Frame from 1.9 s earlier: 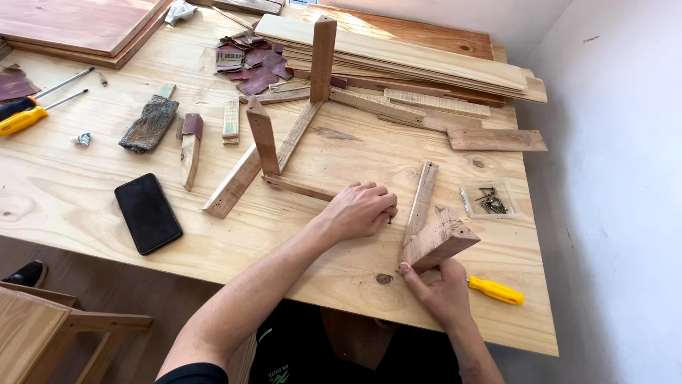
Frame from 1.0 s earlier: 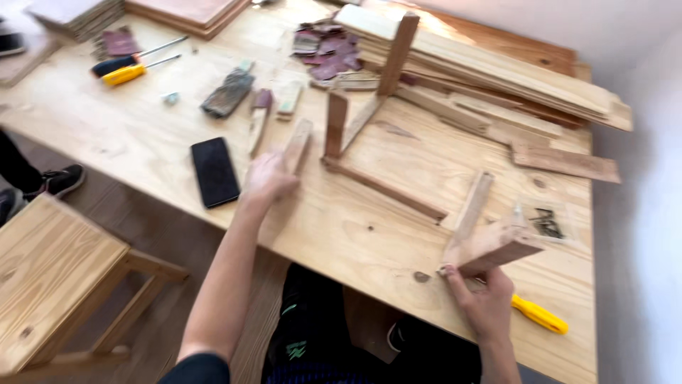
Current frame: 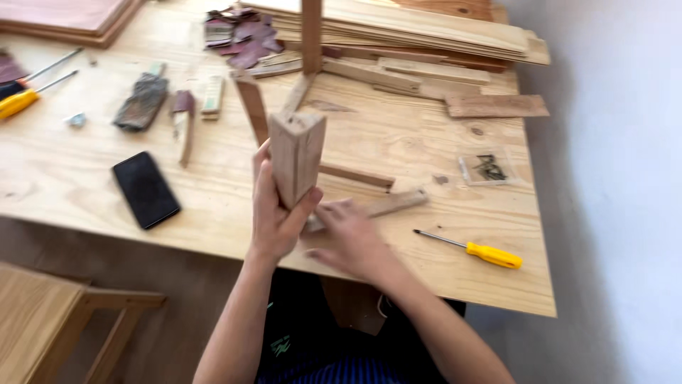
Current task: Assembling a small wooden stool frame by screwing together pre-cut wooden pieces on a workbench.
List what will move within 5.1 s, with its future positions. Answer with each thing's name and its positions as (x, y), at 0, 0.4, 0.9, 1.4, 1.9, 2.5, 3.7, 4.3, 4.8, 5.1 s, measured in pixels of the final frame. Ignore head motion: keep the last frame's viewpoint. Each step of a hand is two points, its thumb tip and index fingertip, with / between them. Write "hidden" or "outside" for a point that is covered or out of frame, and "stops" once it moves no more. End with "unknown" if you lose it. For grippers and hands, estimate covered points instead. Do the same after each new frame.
wooden leg block with pilot holes: (296, 160) (279, 128) (425, 191) (456, 212) (464, 218) stops
L-shaped wooden leg and rail piece: (357, 210) (304, 214) (287, 193) (287, 193) (287, 193) (290, 196) (316, 207) (304, 206) stops
yellow-handled screwdriver: (476, 251) (476, 251) (476, 251) (476, 251) (476, 251) (476, 251) (476, 251) (474, 250) (491, 279) (484, 281)
left hand: (317, 191)/(292, 166) (294, 160)/(271, 143) (409, 223)/(395, 205) (454, 215)/(451, 199) (441, 218)/(444, 210) (404, 229)/(400, 225) (452, 206)/(466, 185) (440, 211)/(451, 210) (426, 210)/(450, 208) (427, 210)/(452, 207)
right hand: (315, 245)/(314, 207) (390, 239)/(385, 218) (435, 224)/(435, 191) (537, 189)/(546, 180) (499, 154)/(496, 153) (497, 152)/(501, 151) (464, 210)/(466, 202) (467, 244)/(468, 229) (494, 288)/(489, 279) (486, 291)/(482, 282)

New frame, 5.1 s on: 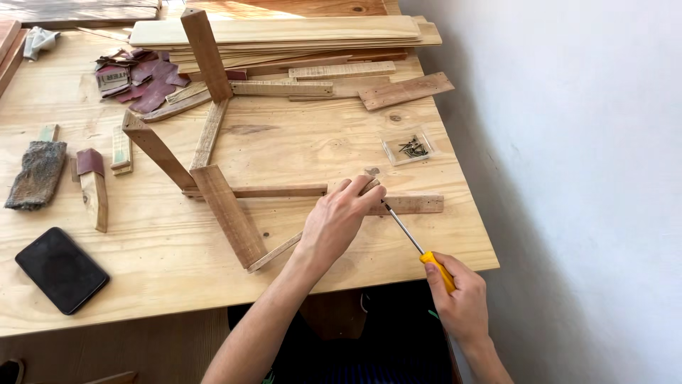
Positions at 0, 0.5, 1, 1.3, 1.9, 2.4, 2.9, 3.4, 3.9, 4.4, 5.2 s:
wooden leg block with pilot holes: (401, 205) (401, 205) (401, 205) (401, 205) (401, 205) (401, 205) (401, 205) (401, 205) (401, 205) (401, 205) (372, 159)
L-shaped wooden leg and rail piece: (241, 235) (239, 235) (240, 235) (241, 235) (241, 240) (238, 239) (239, 241) (240, 240) (244, 240) (248, 248) (247, 245)
yellow-handled screwdriver: (427, 257) (418, 261) (416, 269) (415, 276) (417, 286) (407, 296) (411, 296) (413, 295) (415, 306) (413, 310) (413, 312)
small dark screw: (383, 201) (382, 205) (381, 201) (383, 207) (384, 221) (383, 229) (383, 232) (384, 234) (385, 246) (390, 244) (391, 246)
left hand: (357, 207)/(378, 197) (356, 207)/(377, 198) (374, 204)/(371, 189) (377, 207)/(372, 194) (378, 217)/(374, 208) (370, 229)/(375, 218) (373, 231)/(376, 220) (373, 232)/(378, 222) (382, 239)/(377, 236) (380, 242)/(383, 237) (393, 185)/(381, 158)
right hand: (429, 266)/(425, 258) (428, 265)/(415, 259) (422, 280)/(416, 280) (423, 284)/(408, 288) (422, 293)/(413, 293) (422, 296)/(398, 306) (413, 306)/(411, 309) (417, 303)/(413, 308) (415, 312)/(413, 316) (424, 310)/(405, 323) (414, 316)/(404, 327)

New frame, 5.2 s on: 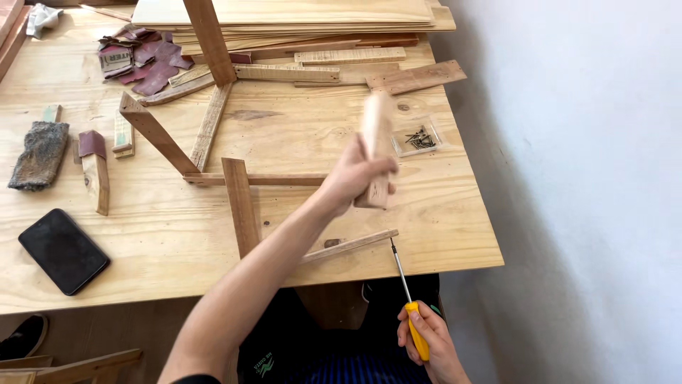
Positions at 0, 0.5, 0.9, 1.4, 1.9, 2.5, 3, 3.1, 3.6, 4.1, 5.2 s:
wooden leg block with pilot holes: (375, 149) (355, 166) (379, 198) (367, 164) (359, 175) (362, 173) (361, 169) (362, 169) (369, 170) (371, 175) (344, 104)
yellow-handled screwdriver: (411, 307) (412, 306) (411, 306) (411, 305) (414, 302) (414, 310) (413, 308) (412, 307) (411, 306) (409, 306) (445, 219)
small dark screw: (391, 240) (391, 240) (391, 240) (391, 240) (391, 240) (391, 243) (389, 239) (388, 239) (388, 238) (388, 238) (396, 163)
left hand: (395, 177)/(385, 149) (358, 181)/(370, 175) (369, 221)/(378, 200) (376, 159)/(370, 166) (370, 177)/(357, 183) (373, 178)/(361, 177) (373, 176)/(361, 177) (374, 176)/(362, 177) (381, 181)/(365, 182) (385, 186)/(364, 188) (368, 116)/(355, 121)
right hand: (413, 311)/(402, 321) (409, 311)/(400, 319) (410, 312)/(400, 319) (408, 311)/(399, 318) (419, 305)/(411, 313) (410, 316)/(407, 318) (409, 313)/(407, 317) (409, 312)/(406, 315) (416, 304)/(408, 314) (404, 312)/(407, 315) (443, 221)/(447, 221)

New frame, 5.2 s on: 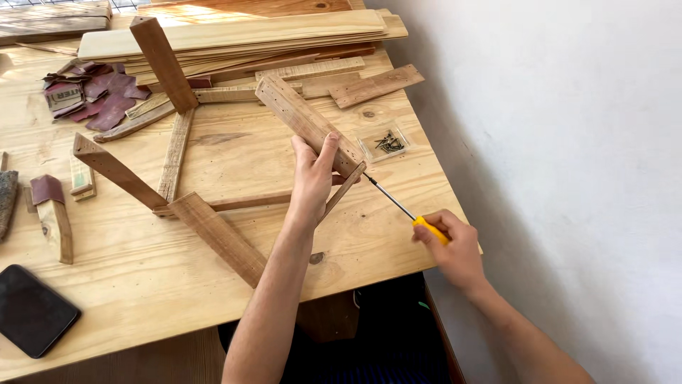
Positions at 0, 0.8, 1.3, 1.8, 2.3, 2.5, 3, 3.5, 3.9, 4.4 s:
right hand: (418, 224)/(422, 223) (420, 219)/(423, 218) (419, 225)/(418, 219) (411, 225)/(422, 216) (419, 223)/(417, 217) (412, 228)/(424, 215) (413, 227)/(410, 226) (410, 233)/(399, 221) (413, 227)/(397, 228) (413, 228)/(410, 223)

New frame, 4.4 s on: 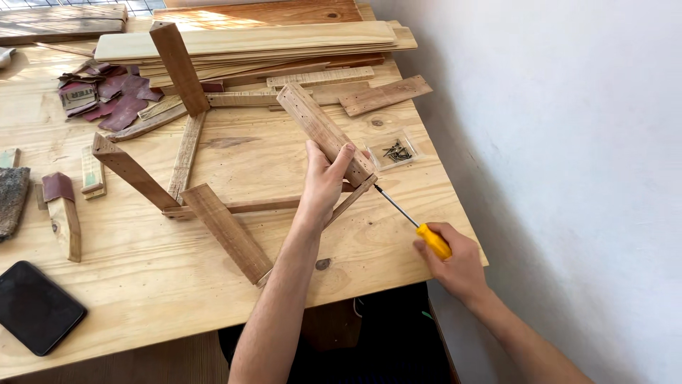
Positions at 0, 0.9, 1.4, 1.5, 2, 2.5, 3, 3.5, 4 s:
right hand: (425, 236)/(421, 231) (417, 236)/(425, 222) (424, 228)/(425, 221) (429, 222)/(419, 227) (432, 226)/(415, 234) (427, 222)/(410, 238) (419, 234)/(413, 242) (413, 237)/(416, 245) (406, 243)/(419, 247)

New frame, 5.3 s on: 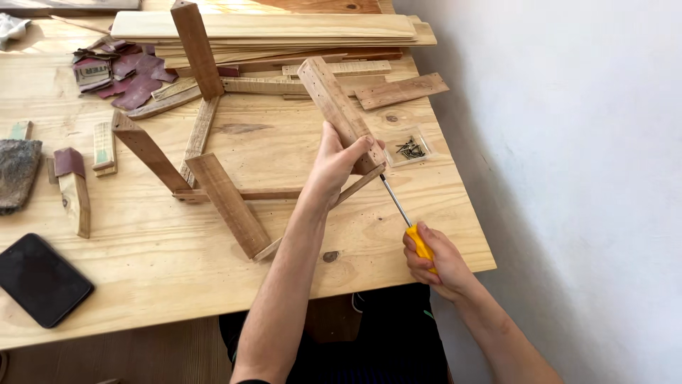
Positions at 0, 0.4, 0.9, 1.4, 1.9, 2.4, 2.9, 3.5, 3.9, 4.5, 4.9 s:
wooden leg block with pilot holes: (341, 114) (345, 121) (370, 142) (378, 165) (384, 176) (398, 185) (421, 181) (453, 142) (374, 172) (359, 199) (364, 188)
L-shaped wooden leg and rail piece: (241, 224) (240, 226) (249, 218) (254, 239) (263, 253) (299, 227) (326, 175) (363, 181) (332, 147) stops
two-legged wooden stool frame section: (200, 137) (200, 137) (200, 137) (200, 137) (200, 137) (200, 137) (197, 141) (213, 165) (219, 172) (215, 171) (213, 174)
yellow-handled screwdriver: (412, 231) (436, 224) (437, 233) (437, 233) (437, 233) (437, 233) (437, 233) (437, 233) (437, 233) (437, 233) hidden
left hand: (373, 137)/(353, 122) (371, 137)/(353, 125) (404, 157)/(378, 135) (341, 194)/(318, 175) (258, 224)/(230, 191) (257, 162)/(248, 138) (300, 205)/(298, 193) (299, 207)/(295, 194) (320, 215)/(320, 203) (315, 207)/(312, 199) (326, 227)/(323, 223)
right hand: (419, 220)/(409, 246) (435, 222)/(438, 227) (408, 208)/(418, 182) (379, 212)/(381, 184) (392, 201)/(387, 191) (400, 212)/(388, 196) (424, 195)/(407, 186) (416, 202)/(453, 163) (362, 207)/(361, 185) (357, 225)/(363, 202) (355, 208)/(343, 190)

